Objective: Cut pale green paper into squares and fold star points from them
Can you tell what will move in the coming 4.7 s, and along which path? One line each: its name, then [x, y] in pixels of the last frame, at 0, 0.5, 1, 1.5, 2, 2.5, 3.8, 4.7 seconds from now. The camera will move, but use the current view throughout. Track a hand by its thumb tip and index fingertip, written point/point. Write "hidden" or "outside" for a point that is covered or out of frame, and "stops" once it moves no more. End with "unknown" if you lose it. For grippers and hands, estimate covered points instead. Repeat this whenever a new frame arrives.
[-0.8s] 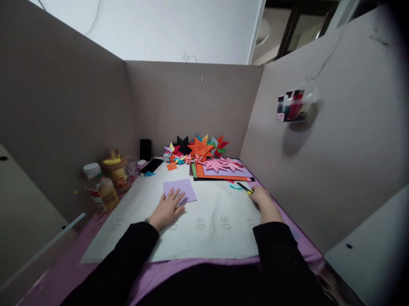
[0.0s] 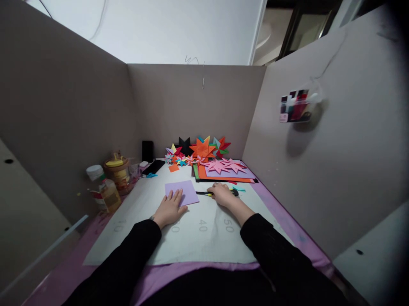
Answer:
yellow and black utility knife: [219, 193] [222, 199] [222, 200] [221, 201] [219, 204] [213, 206] [185, 214] [264, 202]
right hand: [213, 196]/[208, 192] [214, 202]/[208, 198] [215, 202]/[209, 200] [213, 204]/[208, 201] [211, 205]/[207, 203] [204, 208]/[201, 205] [180, 217]/[178, 216] [212, 198]/[206, 190]

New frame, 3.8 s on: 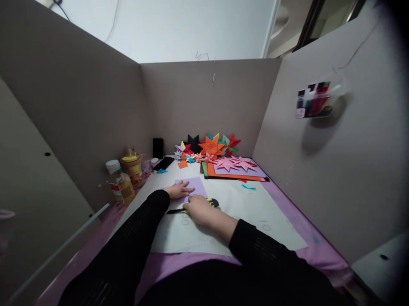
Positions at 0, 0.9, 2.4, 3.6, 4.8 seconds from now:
yellow and black utility knife: [195, 207] [275, 201] stops
left hand: [190, 195]/[194, 190] [188, 201]/[185, 190] [176, 194]/[174, 194] [175, 194]/[174, 193] unknown
right hand: [189, 211]/[187, 210] [221, 194]/[215, 186] [203, 184]/[203, 186] [200, 187]/[200, 190] [204, 189]/[203, 181]

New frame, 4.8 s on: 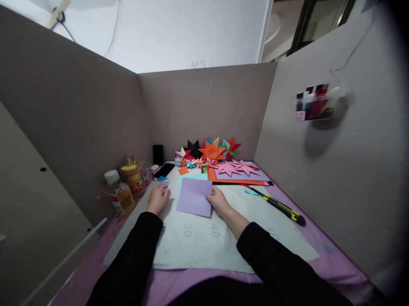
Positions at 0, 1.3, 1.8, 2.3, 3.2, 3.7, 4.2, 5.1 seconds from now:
stack of purple and teal paper squares: [195, 196] [190, 189] [180, 184] [166, 191] stops
right hand: [206, 197]/[205, 188] [204, 195]/[206, 195] [197, 198]/[196, 196] [197, 202]/[196, 196] [229, 185]/[228, 182] [231, 178]/[229, 177] [230, 180]/[229, 180] [233, 178]/[229, 176]

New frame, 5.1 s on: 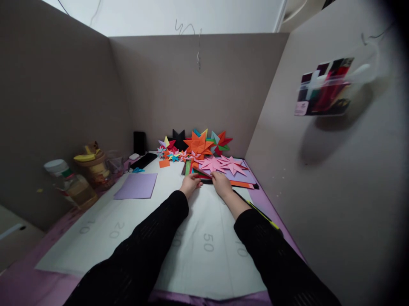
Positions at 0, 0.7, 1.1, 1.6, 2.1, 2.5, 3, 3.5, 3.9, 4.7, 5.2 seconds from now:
left hand: [201, 179]/[199, 174] [194, 180]/[195, 175] [191, 179]/[189, 172] [188, 176]/[189, 173] [194, 166]/[193, 168] [197, 175]/[198, 169] [201, 170]/[198, 170] [201, 167]/[196, 168] [201, 168]/[196, 169] [200, 172]/[197, 171] [196, 170]/[188, 166]

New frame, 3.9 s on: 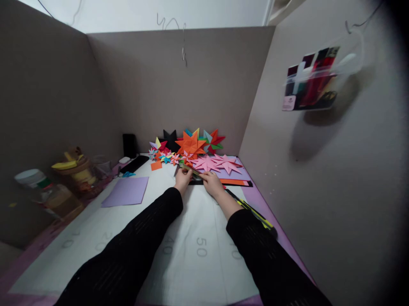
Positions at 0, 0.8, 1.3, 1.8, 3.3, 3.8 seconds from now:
left hand: [193, 169]/[189, 170] [193, 174]/[190, 172] [188, 172]/[180, 168] [189, 169]/[188, 174] [185, 173]/[184, 176] [183, 172]/[183, 176]

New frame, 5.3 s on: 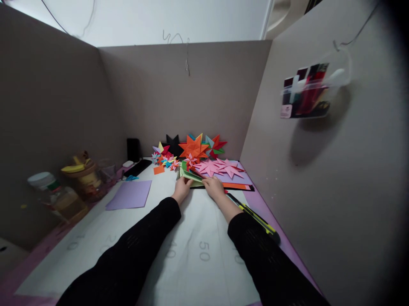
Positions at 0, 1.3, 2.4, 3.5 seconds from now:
pale green paper sheet: [190, 178] [193, 181] [185, 168] [143, 236]
pale green paper sheet: hidden hidden [177, 186] [165, 180]
left hand: [193, 180]/[191, 178] [190, 174]/[189, 179] [172, 155]/[171, 159] [90, 248]/[89, 247]
right hand: [204, 181]/[201, 182] [203, 180]/[201, 182] [207, 177]/[205, 179] [185, 191]/[183, 186]

